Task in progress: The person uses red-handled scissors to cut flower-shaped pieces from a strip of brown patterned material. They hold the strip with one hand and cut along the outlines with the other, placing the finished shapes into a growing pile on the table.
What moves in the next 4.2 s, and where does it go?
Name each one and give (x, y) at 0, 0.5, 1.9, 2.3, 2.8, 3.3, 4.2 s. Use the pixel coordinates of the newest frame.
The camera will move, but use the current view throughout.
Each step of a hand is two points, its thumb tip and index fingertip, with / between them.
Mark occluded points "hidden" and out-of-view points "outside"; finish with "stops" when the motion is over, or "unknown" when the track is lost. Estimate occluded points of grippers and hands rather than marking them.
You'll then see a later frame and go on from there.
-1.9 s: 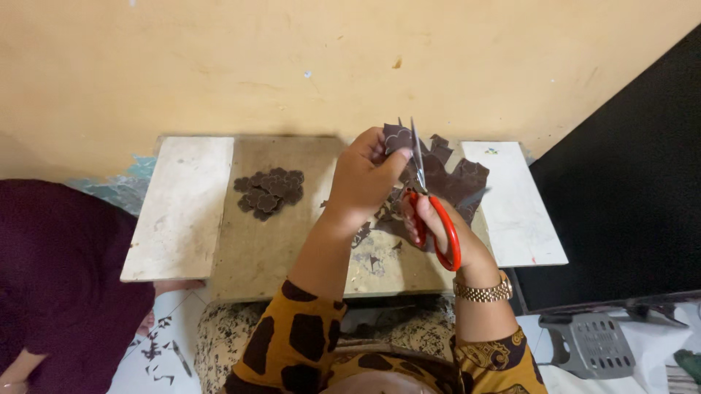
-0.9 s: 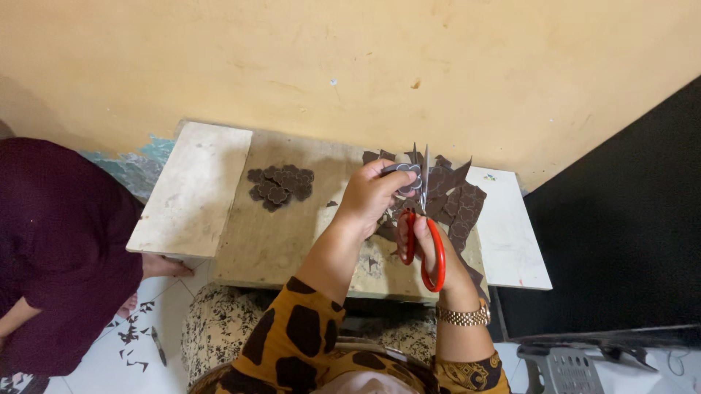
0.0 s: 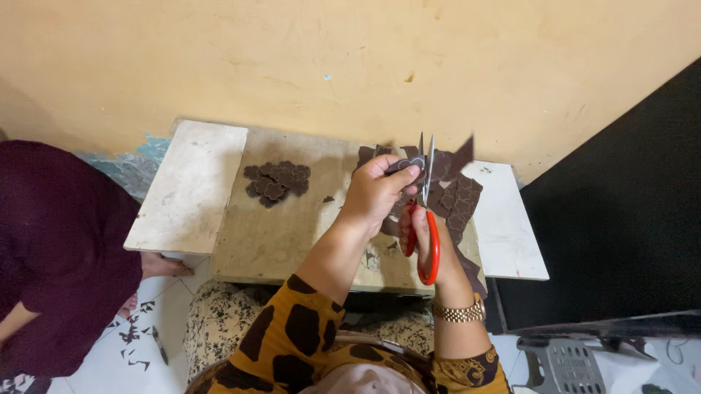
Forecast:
red-handled scissors: (424, 205) (412, 208) (411, 214) (412, 215) (411, 215) (417, 212) (411, 215)
small brown flower piece: (410, 170) (401, 171) (391, 176) (391, 178) (389, 175) (402, 173) (392, 171)
left hand: (415, 168)/(415, 166) (405, 172)/(405, 170) (392, 174)/(393, 173) (395, 175)/(395, 176) (395, 174)/(395, 168) (407, 172)/(411, 174) (396, 174)/(396, 176)
right hand: (422, 208)/(405, 231) (409, 208)/(395, 230) (406, 222)/(400, 237) (408, 221)/(405, 242) (404, 222)/(409, 244) (413, 216)/(400, 231) (403, 216)/(401, 241)

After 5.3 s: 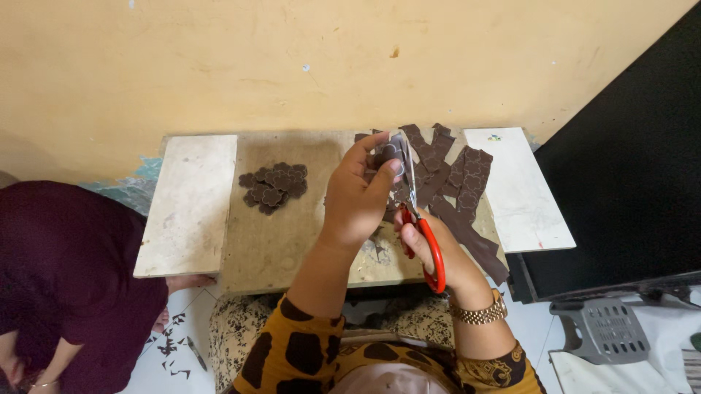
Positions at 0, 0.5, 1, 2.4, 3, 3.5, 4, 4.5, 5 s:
small brown flower piece: (389, 160) (394, 156) (392, 155) (398, 169) (400, 171) (402, 166) (400, 164) (392, 168) (392, 170)
left hand: (395, 165)/(389, 139) (401, 160)/(393, 140) (397, 161)/(391, 144) (398, 172)/(398, 171) (401, 174)/(399, 172) (405, 170)/(405, 166) (401, 168)/(402, 166) (392, 170)/(392, 177) (395, 171)/(396, 179)
right hand: (404, 228)/(397, 231) (410, 220)/(395, 226) (409, 213)/(400, 236) (418, 226)/(406, 240) (415, 222)/(404, 242) (416, 210)/(405, 231) (412, 211)/(406, 234) (407, 223)/(397, 233) (410, 221)/(404, 238)

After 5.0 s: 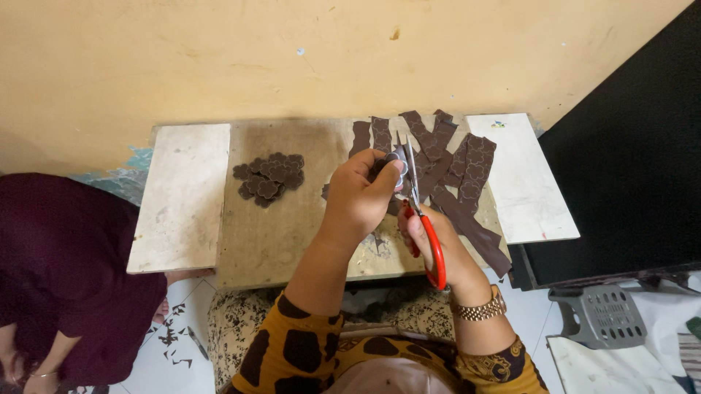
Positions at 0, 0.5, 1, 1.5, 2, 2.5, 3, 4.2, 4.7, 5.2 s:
small brown flower piece: (394, 163) (394, 163) (395, 158) (388, 160) (391, 160) (386, 164) (387, 165) (403, 171) stops
right hand: (414, 218)/(407, 235) (412, 216)/(415, 234) (416, 214)/(402, 221) (412, 217)/(417, 235) (413, 221)/(412, 235) (413, 222)/(416, 240) (410, 223)/(410, 237) (420, 220)/(406, 231) (425, 228)/(407, 240) (422, 216)/(407, 234)

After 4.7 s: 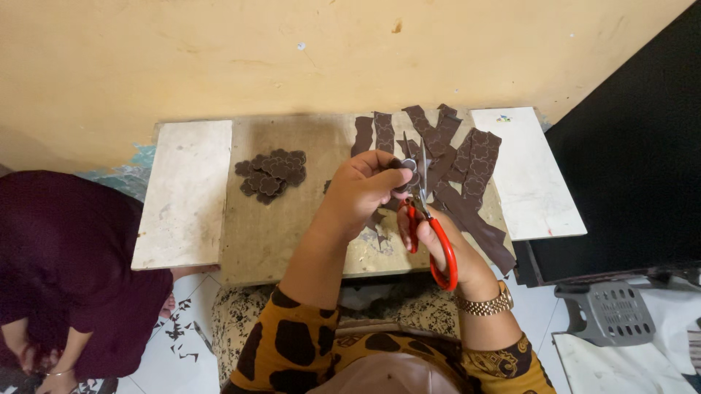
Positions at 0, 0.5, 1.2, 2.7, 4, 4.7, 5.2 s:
small brown flower piece: (405, 172) (406, 170) (400, 168) (387, 159) (304, 172) stops
left hand: (405, 172)/(404, 169) (407, 171)/(404, 169) (399, 166)/(400, 164) (385, 160)/(379, 149) (335, 183)/(310, 161) (371, 227)/(371, 205) (368, 221)/(370, 199)
right hand: (425, 226)/(408, 238) (422, 213)/(408, 231) (414, 212)/(414, 230) (416, 207)/(413, 230) (416, 210)/(417, 228) (417, 214)/(417, 237) (414, 217)/(414, 236)

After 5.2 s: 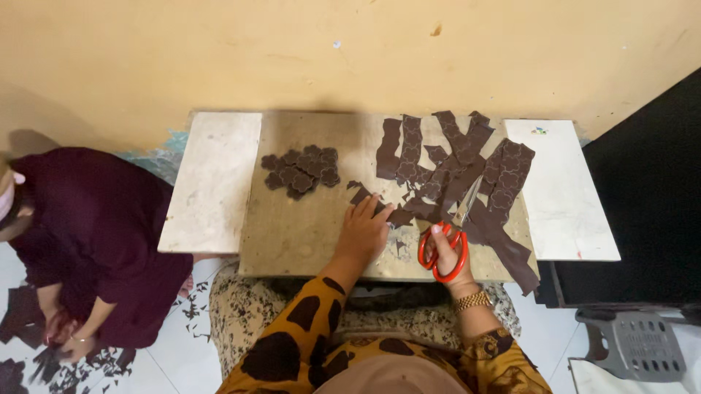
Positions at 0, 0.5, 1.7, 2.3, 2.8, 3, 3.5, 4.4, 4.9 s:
red-handled scissors: (453, 224) (449, 231) (451, 234) (452, 233) (453, 233) (453, 232) (451, 180) (429, 178) (421, 193)
brown flower-patterned strip: (380, 208) (380, 208) (380, 208) (380, 208) (380, 208) (378, 207) (390, 170) (401, 155) (389, 159)
left hand: (388, 225)/(391, 204) (384, 224)/(386, 201) (383, 226)/(385, 204) (381, 223)/(384, 201) (383, 224)/(383, 203) (383, 224)/(384, 201) (381, 166)/(387, 158) (404, 147)/(408, 143) (388, 143)/(388, 141)
right hand: (436, 226)/(434, 245) (430, 232)/(425, 246) (427, 231)/(427, 242) (426, 228)/(424, 240) (428, 231)/(428, 247) (429, 231)/(427, 249) (420, 183)/(424, 192) (392, 189)/(408, 198) (404, 205)/(395, 205)

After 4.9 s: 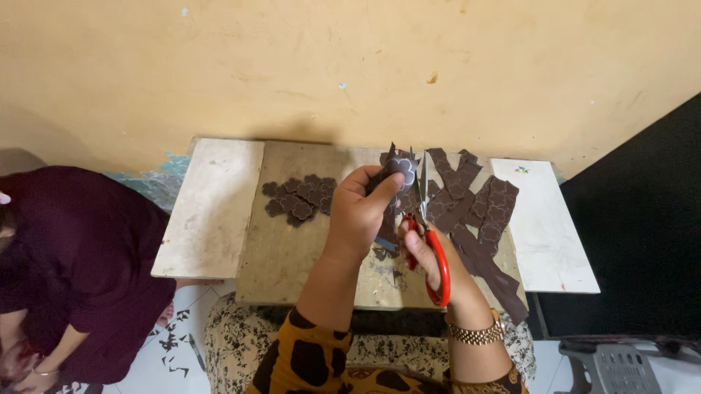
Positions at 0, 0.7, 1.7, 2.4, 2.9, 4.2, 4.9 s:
red-handled scissors: (424, 223) (427, 228) (430, 236) (426, 239) (429, 237) (430, 233) (427, 228)
brown flower-patterned strip: (394, 192) (392, 210) (382, 217) (379, 223) (390, 223) (396, 221) (397, 187)
left hand: (397, 178)/(396, 176) (400, 189)/(399, 192) (403, 194)/(400, 196) (403, 203)/(401, 203) (412, 200)/(409, 201) (405, 194)/(401, 197) (400, 194)/(431, 201)
right hand: (409, 234)/(399, 234) (420, 239)/(410, 244) (418, 246)/(428, 260) (421, 254)/(420, 263) (428, 250)/(417, 261) (423, 239)/(420, 258) (416, 227)/(411, 251)

